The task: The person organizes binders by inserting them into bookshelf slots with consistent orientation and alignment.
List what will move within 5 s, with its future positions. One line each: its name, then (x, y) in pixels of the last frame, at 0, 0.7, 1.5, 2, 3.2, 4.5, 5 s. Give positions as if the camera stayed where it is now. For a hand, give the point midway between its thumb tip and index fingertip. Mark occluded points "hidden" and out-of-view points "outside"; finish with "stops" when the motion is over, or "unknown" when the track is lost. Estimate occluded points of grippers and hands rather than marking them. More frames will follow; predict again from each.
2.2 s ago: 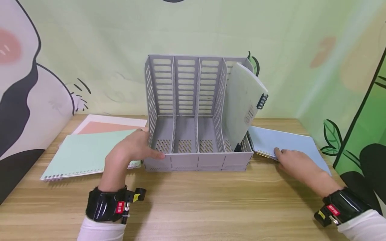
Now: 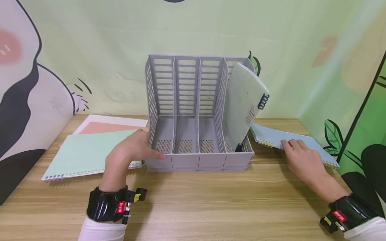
blue spiral notebook: (291, 140) (291, 139) (288, 131) (289, 122) (292, 121) (298, 117) (308, 112)
right hand: (277, 145) (284, 146) (288, 141) (291, 140) (297, 132) (311, 132) (321, 129)

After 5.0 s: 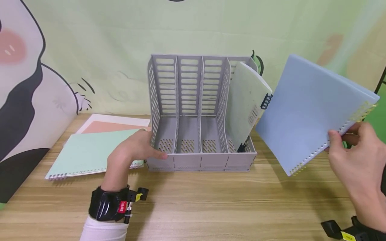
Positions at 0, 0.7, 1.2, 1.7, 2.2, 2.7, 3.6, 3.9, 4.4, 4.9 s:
blue spiral notebook: (312, 112) (324, 114) (325, 114) (319, 113) (304, 109) (287, 104) (260, 87) (254, 85) (244, 84) (234, 93)
right hand: (325, 129) (344, 131) (351, 129) (341, 135) (318, 135) (303, 127) (277, 114) (269, 110) (258, 108) (247, 110)

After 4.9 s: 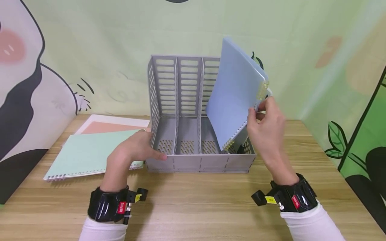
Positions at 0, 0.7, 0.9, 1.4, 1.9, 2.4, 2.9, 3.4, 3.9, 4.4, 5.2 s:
blue spiral notebook: (234, 94) (229, 96) (227, 98) (220, 103) (219, 106) (221, 107) stops
right hand: (247, 112) (242, 109) (241, 108) (233, 109) (229, 113) (230, 116) (229, 118) (228, 117) (231, 118) (232, 124) (241, 138)

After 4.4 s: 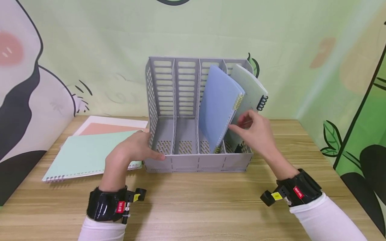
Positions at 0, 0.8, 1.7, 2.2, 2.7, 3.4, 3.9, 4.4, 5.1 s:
left hand: (161, 142) (160, 142) (158, 142) (153, 147) (150, 146) (145, 152) (137, 161) (124, 163) unknown
right hand: (229, 124) (237, 138) (238, 135) (234, 139) stops

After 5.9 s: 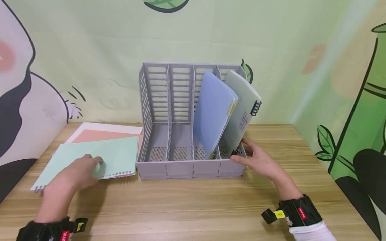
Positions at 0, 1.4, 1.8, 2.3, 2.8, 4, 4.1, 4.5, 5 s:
mint green spiral notebook: (88, 155) (88, 152) (89, 150) (88, 149) (87, 147) (97, 131) (97, 129) (94, 122) (91, 118)
left hand: (105, 168) (105, 167) (106, 165) (108, 163) (106, 159) (100, 143) (99, 141) (93, 138) (91, 135)

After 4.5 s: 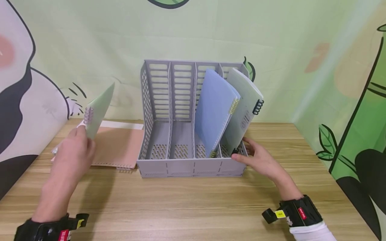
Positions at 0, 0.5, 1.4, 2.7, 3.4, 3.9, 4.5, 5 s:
mint green spiral notebook: (95, 119) (93, 116) (93, 116) (90, 116) (91, 115) (89, 116) (91, 114) (93, 109)
left hand: (94, 135) (92, 133) (92, 126) (83, 129) (89, 127) (87, 128) (89, 127) (90, 125)

